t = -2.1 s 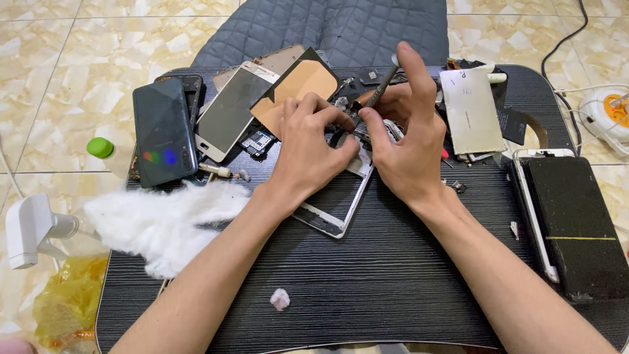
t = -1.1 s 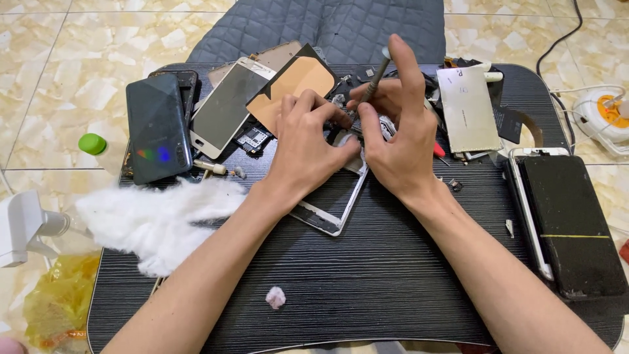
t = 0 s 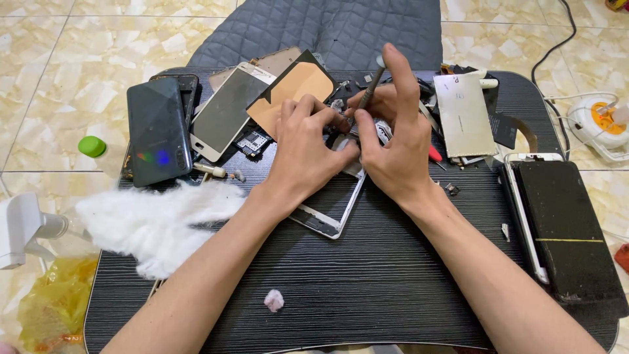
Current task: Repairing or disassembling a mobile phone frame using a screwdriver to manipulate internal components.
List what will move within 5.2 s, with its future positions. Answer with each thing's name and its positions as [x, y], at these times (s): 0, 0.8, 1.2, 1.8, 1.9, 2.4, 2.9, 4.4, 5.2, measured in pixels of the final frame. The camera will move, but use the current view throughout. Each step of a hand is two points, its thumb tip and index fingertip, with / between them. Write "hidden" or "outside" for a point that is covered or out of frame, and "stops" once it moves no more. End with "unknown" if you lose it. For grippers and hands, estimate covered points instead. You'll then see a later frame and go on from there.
silver phone mid-frame: [329, 182] [331, 182] [340, 183] [346, 182] [346, 182] [357, 182] stops

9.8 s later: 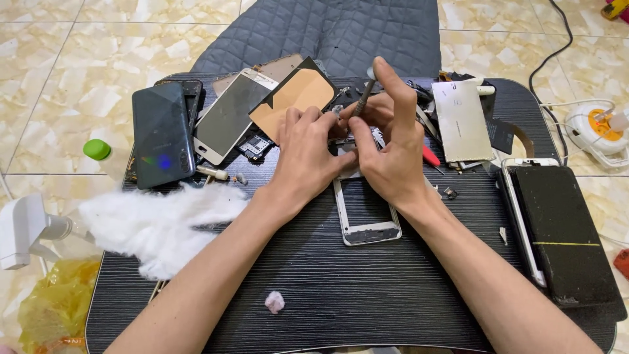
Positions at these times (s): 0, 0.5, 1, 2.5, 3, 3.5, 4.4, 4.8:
grey precision screwdriver: [363, 101] [363, 101] [363, 100] [412, 95] [445, 84] [437, 89] [417, 95] [413, 96]
silver phone mid-frame: [360, 185] [359, 185] [358, 185] [363, 184] [364, 186] [344, 167] [332, 166] [335, 172]
left hand: [352, 155]/[339, 136] [352, 154]/[339, 137] [352, 154]/[339, 136] [315, 181]/[374, 148] [333, 211]/[351, 150] [331, 206]/[310, 150] [361, 191]/[304, 138] [365, 179]/[334, 107]
right hand: [354, 123]/[379, 65] [354, 123]/[379, 64] [355, 122]/[381, 61] [395, 96]/[460, 55] [428, 83]/[499, 45] [421, 87]/[487, 51] [400, 95]/[457, 53] [398, 99]/[448, 56]

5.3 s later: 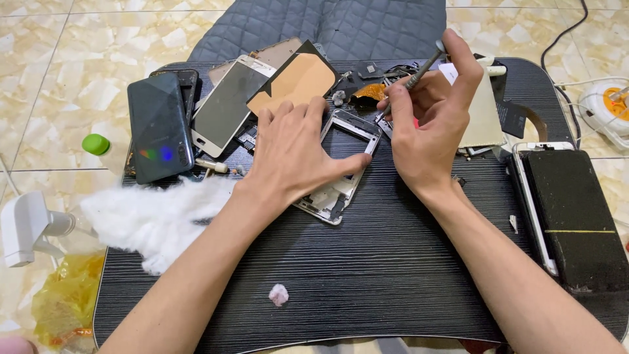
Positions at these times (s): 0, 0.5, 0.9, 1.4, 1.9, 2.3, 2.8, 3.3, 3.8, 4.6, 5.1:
grey precision screwdriver: [411, 82] [406, 83] [407, 83] [400, 81] [379, 86] [369, 90] [368, 91] [365, 94] [361, 97] [379, 94] [378, 96]
silver phone mid-frame: [337, 166] [342, 174] [341, 177] [344, 181] stops
left hand: [365, 159]/[319, 116] [333, 135]/[322, 103] [328, 139]/[322, 118] [320, 133]/[317, 114] [289, 123]/[288, 98] [284, 119]/[295, 104] [299, 120]/[301, 117] [298, 122]/[295, 110] [303, 124]/[299, 110] [329, 117]/[327, 114] [327, 121]/[327, 120]
right hand: [395, 88]/[447, 36] [393, 88]/[445, 34] [399, 87]/[457, 33] [397, 84]/[441, 38] [371, 91]/[408, 53] [369, 92]/[401, 68] [366, 94]/[400, 68] [365, 97]/[395, 72] [358, 100]/[387, 77] [386, 94]/[420, 70] [383, 96]/[417, 70]

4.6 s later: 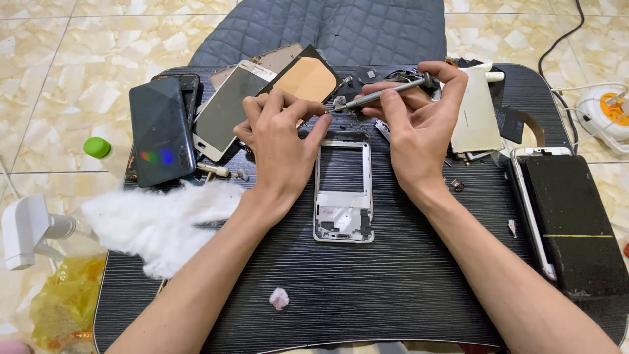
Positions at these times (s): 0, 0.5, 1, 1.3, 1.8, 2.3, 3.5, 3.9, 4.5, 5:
grey precision screwdriver: [378, 94] [377, 96] [376, 97] [375, 98] [377, 94] [388, 92] [399, 96] [396, 99] [392, 98] [390, 96]
left hand: [328, 118]/[326, 115] [326, 122]/[327, 120] [325, 123]/[326, 122] [326, 124]/[325, 124] [334, 129]/[333, 130] [352, 133]/[350, 124] [358, 145]/[353, 131] stops
right hand: [385, 95]/[418, 70] [382, 96]/[416, 70] [381, 97]/[414, 69] [376, 100]/[411, 66] [366, 103]/[414, 41] [379, 100]/[434, 40] [391, 103]/[430, 47] [386, 104]/[422, 52] [381, 107]/[413, 51] [377, 104]/[413, 46]

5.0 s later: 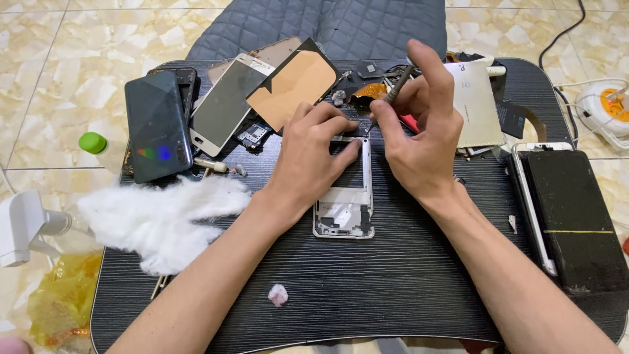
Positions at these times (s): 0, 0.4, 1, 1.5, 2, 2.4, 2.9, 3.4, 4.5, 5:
right hand: [377, 104]/[414, 45] [380, 106]/[409, 43] [377, 107]/[407, 47] [377, 111]/[406, 50] [373, 104]/[405, 47] [369, 105]/[403, 49] [373, 109]/[409, 57] [371, 108]/[405, 59] [370, 106]/[403, 55] [382, 105]/[419, 51]

